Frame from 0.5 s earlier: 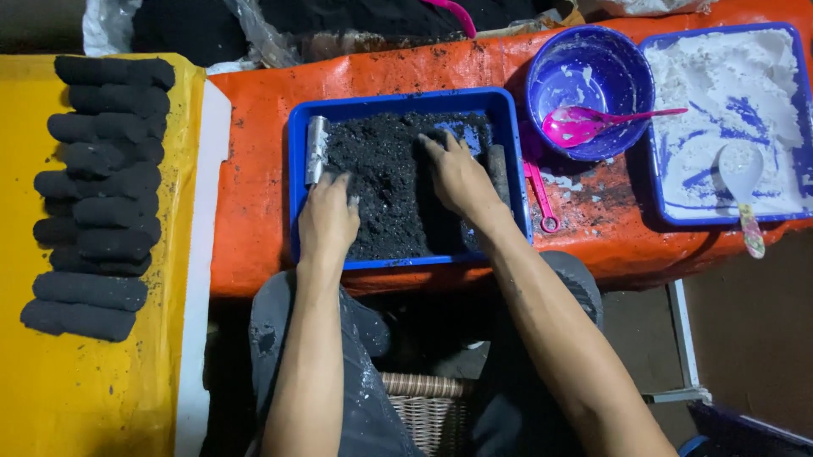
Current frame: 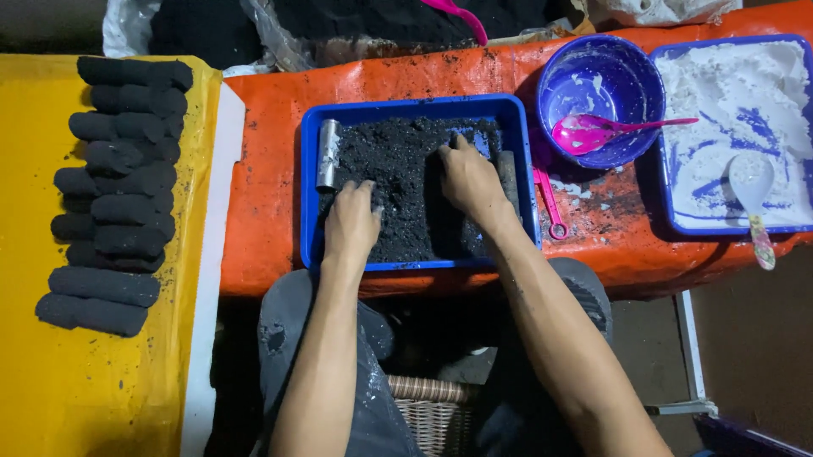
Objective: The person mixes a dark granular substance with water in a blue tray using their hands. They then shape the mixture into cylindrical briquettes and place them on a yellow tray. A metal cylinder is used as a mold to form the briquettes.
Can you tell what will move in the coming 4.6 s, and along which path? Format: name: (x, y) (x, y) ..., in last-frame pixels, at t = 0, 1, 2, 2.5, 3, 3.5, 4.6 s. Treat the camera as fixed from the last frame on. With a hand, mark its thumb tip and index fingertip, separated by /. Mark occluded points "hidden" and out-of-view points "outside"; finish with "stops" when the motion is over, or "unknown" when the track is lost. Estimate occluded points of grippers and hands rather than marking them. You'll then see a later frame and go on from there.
left hand: (379, 210)/(371, 185) (388, 202)/(380, 181) (392, 192)/(385, 185) (346, 207)/(342, 185) (355, 250)/(342, 223) (367, 234)/(363, 215) (402, 194)/(396, 192)
right hand: (447, 176)/(443, 158) (444, 177)/(446, 180) (414, 134)/(416, 126) (406, 142)/(414, 143) (451, 204)/(452, 179) (445, 205)/(443, 181) (470, 188)/(473, 165)

